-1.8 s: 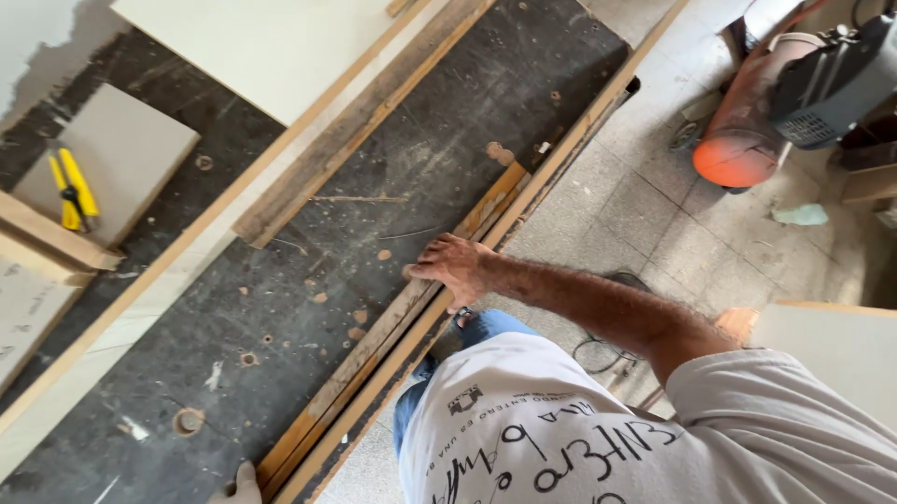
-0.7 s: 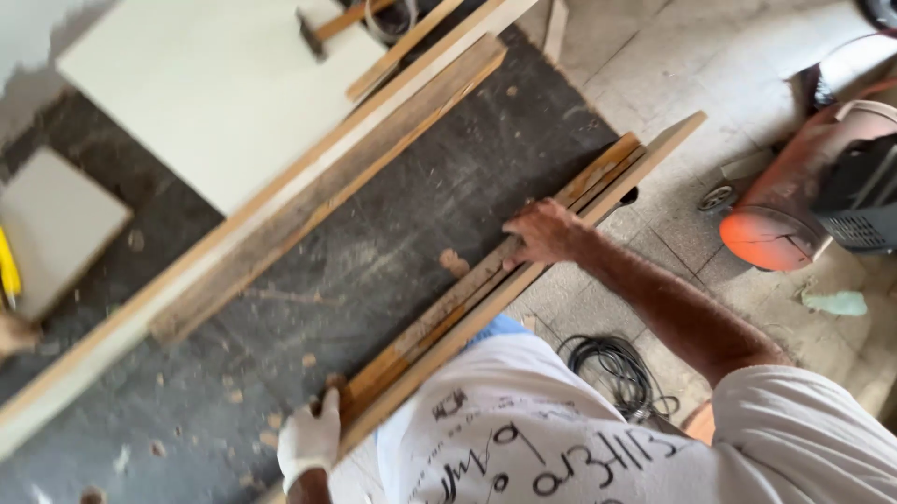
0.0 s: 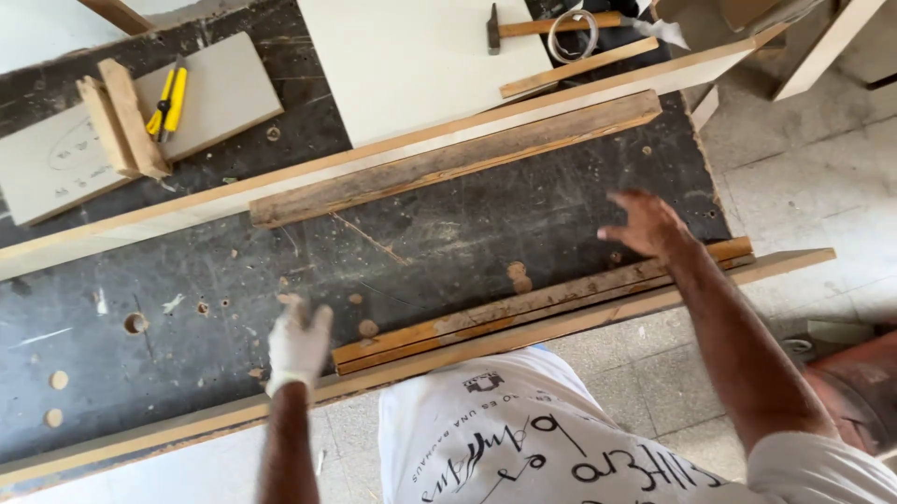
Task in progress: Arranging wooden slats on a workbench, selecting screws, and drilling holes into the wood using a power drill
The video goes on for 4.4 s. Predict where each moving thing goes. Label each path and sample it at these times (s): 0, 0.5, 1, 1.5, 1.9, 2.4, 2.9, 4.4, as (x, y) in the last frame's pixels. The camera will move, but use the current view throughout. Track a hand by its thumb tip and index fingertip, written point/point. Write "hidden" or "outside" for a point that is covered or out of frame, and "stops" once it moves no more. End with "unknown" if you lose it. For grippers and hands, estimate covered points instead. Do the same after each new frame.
pair of orange-stained wooden slats: (547, 302) (547, 302) (547, 302) (537, 306) (530, 306) (539, 307) (532, 258) (496, 193)
grey-brown wooden slat: (460, 160) (448, 166) (480, 155) stops
long white board with wooden edge: (378, 378) (378, 378) (378, 378) (378, 378) (378, 378) (360, 380) (343, 325) (295, 280)
left hand: (330, 312)/(309, 302) (298, 226)/(264, 213) (331, 224)/(283, 213) (348, 330)/(340, 325) (365, 349)/(335, 329) (254, 422)/(248, 383) (244, 356)/(236, 338) (314, 219)/(307, 202)
right hand: (598, 234)/(607, 198) (633, 241)/(640, 216) (625, 257)/(632, 232) (711, 237)/(737, 231) (692, 239)/(736, 231) (634, 298)/(606, 264) (614, 267)/(596, 215) (668, 113)/(667, 98)

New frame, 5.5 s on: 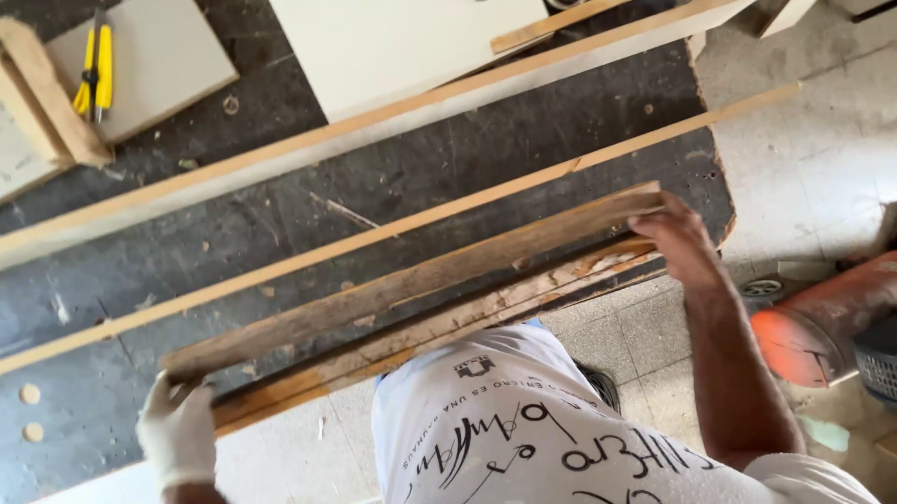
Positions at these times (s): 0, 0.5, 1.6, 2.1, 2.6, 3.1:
pair of orange-stained wooden slats: (448, 322) (436, 323) (435, 292) stops
left hand: (203, 392)/(201, 370) (264, 382)/(185, 361) (299, 380)/(231, 322) (220, 360)/(220, 348) (224, 469)/(193, 461) outside
right hand: (632, 223)/(631, 208) (588, 253)/(621, 192) (575, 282)/(566, 199) unknown

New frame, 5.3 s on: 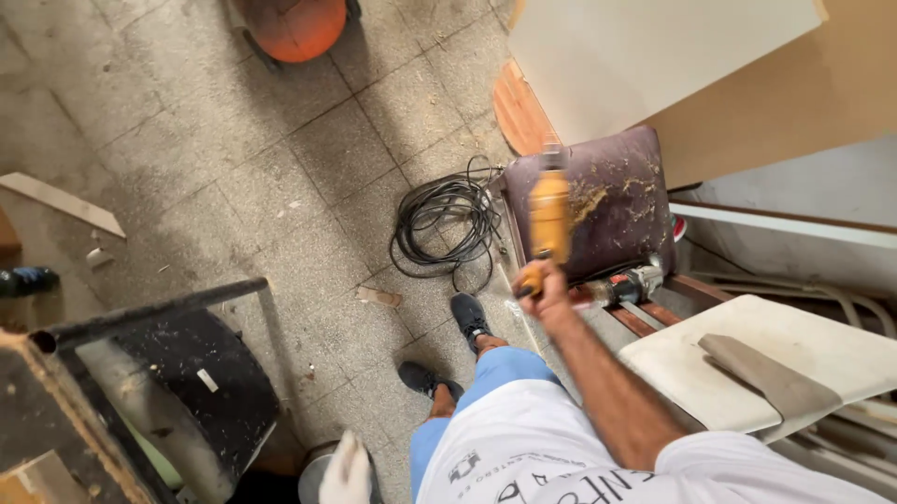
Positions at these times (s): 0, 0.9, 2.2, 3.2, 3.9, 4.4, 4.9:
orange power drill: (548, 221) outside outside outside outside hidden hidden
left hand: (361, 434)/(348, 422) outside outside outside outside/(315, 483) unknown
right hand: (531, 262)/(529, 267) outside outside (193, 459)/(205, 441) (443, 471)/(448, 457) (569, 473)/(572, 456) outside

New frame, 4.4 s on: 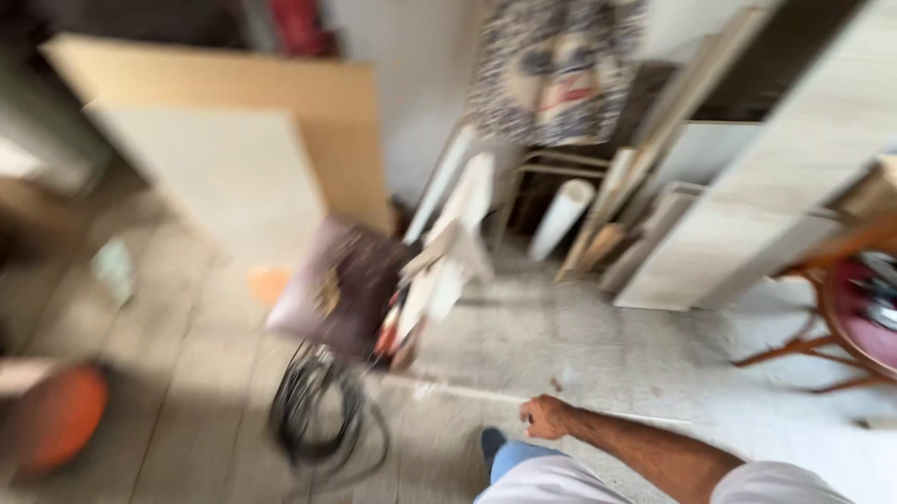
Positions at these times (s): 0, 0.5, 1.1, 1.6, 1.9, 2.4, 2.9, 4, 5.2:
white charger with thin black cable: hidden hidden outside outside outside outside (655, 101) hidden hidden
right hand: (526, 435)/(520, 422) (605, 180)/(603, 178) outside outside outside outside (649, 104)/(647, 117) (669, 301)/(668, 309) outside

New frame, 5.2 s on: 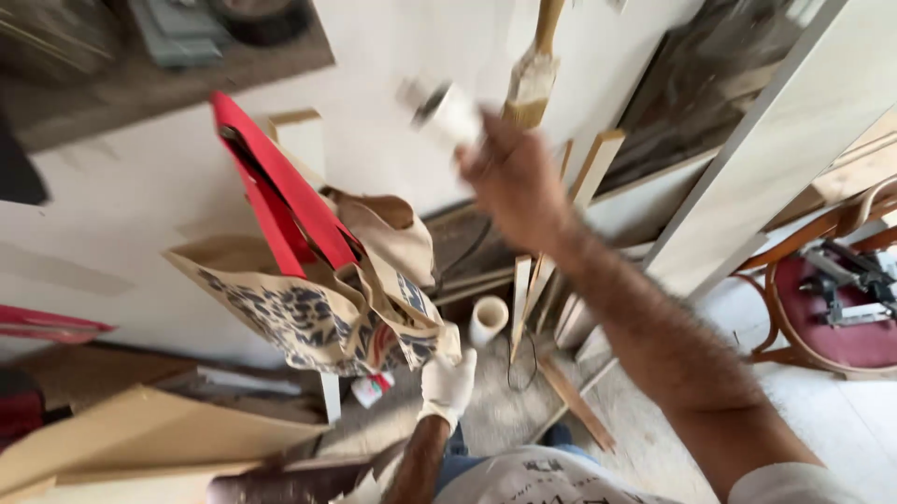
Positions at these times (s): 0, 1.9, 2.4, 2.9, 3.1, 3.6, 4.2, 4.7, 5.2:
white plug with thick black cord: (448, 116) outside hidden hidden hidden hidden hidden hidden hidden
left hand: (468, 349)/(460, 355) (465, 367)/(465, 378) (490, 370)/(478, 341) outside/(432, 500) outside outside outside outside outside
right hand: (450, 162)/(447, 135) outside unknown

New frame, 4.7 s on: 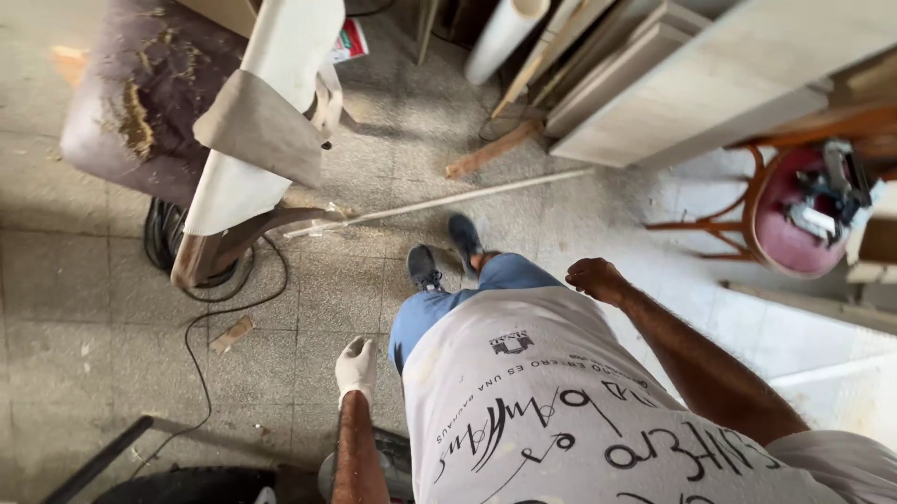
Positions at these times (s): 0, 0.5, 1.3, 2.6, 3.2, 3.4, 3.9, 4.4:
left hand: (373, 339)/(361, 337) (401, 338)/(389, 342) (423, 418)/(425, 420) outside outside outside outside outside
right hand: (570, 279)/(568, 275) (583, 209)/(581, 201) (455, 246)/(450, 234) outside outside outside outside outside

